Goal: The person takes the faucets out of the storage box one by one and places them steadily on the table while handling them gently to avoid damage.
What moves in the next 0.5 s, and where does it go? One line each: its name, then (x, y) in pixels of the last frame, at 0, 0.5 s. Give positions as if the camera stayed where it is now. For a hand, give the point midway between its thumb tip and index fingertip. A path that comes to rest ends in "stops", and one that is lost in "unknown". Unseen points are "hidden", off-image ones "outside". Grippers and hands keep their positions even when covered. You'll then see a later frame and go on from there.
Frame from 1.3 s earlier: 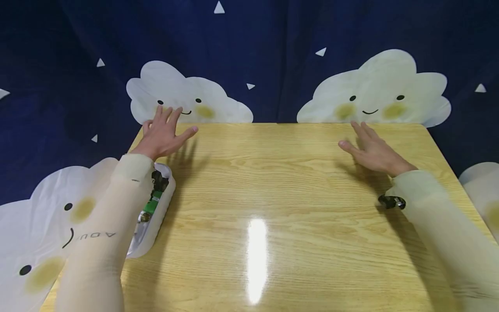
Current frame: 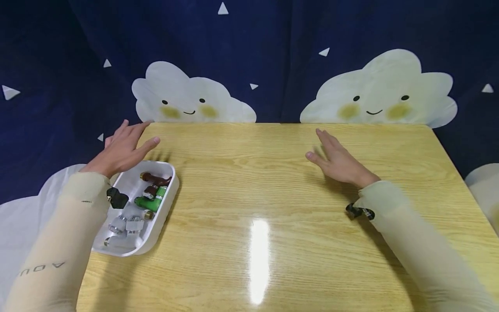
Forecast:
left hand: (156, 130) (144, 140)
right hand: (314, 141) (299, 141)

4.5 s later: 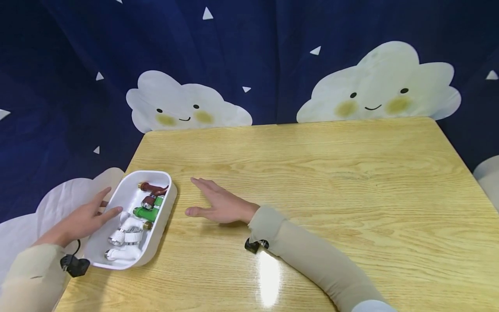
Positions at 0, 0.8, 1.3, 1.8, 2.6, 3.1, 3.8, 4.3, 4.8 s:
white plastic storage box: (131, 220) (131, 220) (133, 219) (140, 216) (150, 211) (158, 207) (171, 203) (180, 200) (192, 193)
white plastic faucet with brass thread: (126, 250) (126, 250) (128, 249) (136, 246) (150, 241) (159, 238) (172, 233) (181, 230) (194, 222)
left hand: (118, 197) (117, 201) (116, 204) (123, 201) (133, 198) (141, 195) (152, 190) (160, 188) (173, 181)
right hand: (191, 194) (175, 206) (168, 209) (171, 202) (180, 196) (188, 195) (201, 189) (210, 186) (221, 179)

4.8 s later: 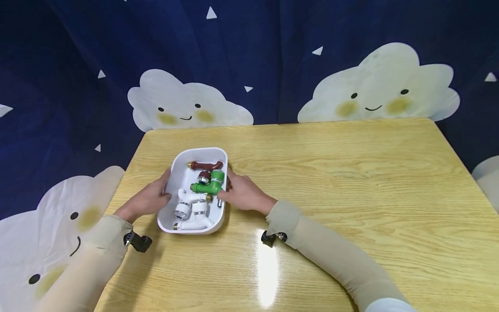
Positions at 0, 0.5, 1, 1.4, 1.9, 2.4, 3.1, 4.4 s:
white plastic storage box: (193, 192) (207, 185) (223, 179) (233, 174) (243, 170) (253, 165) (257, 163) (257, 164)
white plastic faucet with brass thread: (195, 221) (209, 213) (224, 206) (235, 201) (244, 196) (254, 191) (259, 190) (260, 191)
left hand: (174, 180) (187, 175) (201, 168) (211, 162) (221, 158) (230, 154) (236, 150) (236, 155)
right hand: (223, 178) (236, 172) (250, 167) (261, 162) (271, 159) (281, 155) stops

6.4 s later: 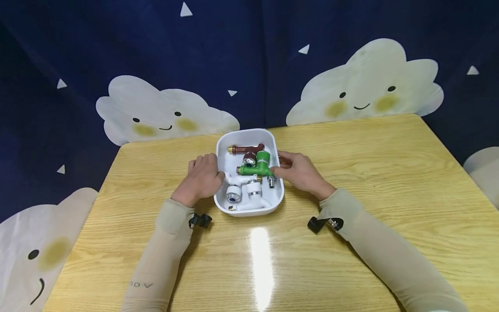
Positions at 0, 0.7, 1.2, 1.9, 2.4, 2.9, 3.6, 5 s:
right hand: (275, 160) (276, 159) (280, 155) (272, 163) (266, 173) (261, 182) (255, 190) (257, 205)

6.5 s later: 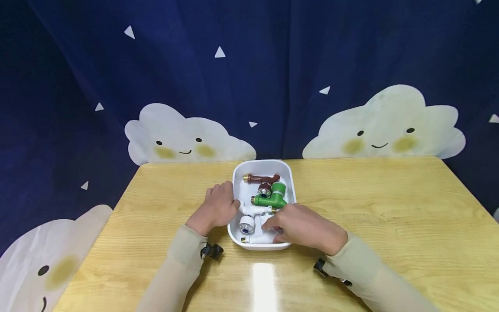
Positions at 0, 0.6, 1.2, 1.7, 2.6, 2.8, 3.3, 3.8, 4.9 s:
white plastic faucet with brass thread: (262, 237) (262, 237) (262, 237) (265, 234) (264, 234) (264, 234) (264, 233) (264, 229) (265, 224)
right hand: (273, 237) (271, 236) (269, 235) (269, 236) (269, 238) (269, 238) (270, 237) (268, 231) (269, 227)

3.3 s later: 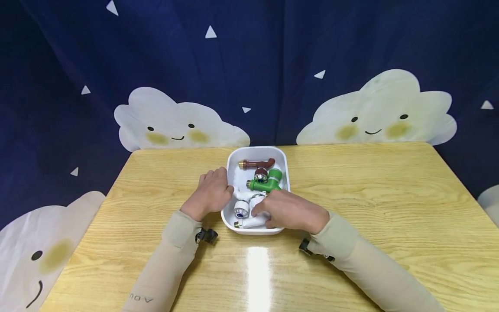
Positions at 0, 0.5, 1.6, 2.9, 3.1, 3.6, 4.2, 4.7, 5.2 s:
white plastic faucet with brass thread: (257, 220) (257, 216) (258, 210) (262, 203) (263, 202) (267, 195) (271, 189) (273, 185) (276, 182)
right hand: (263, 223) (261, 218) (262, 213) (268, 209) (269, 206) (271, 202) (274, 196) (277, 190) (279, 186)

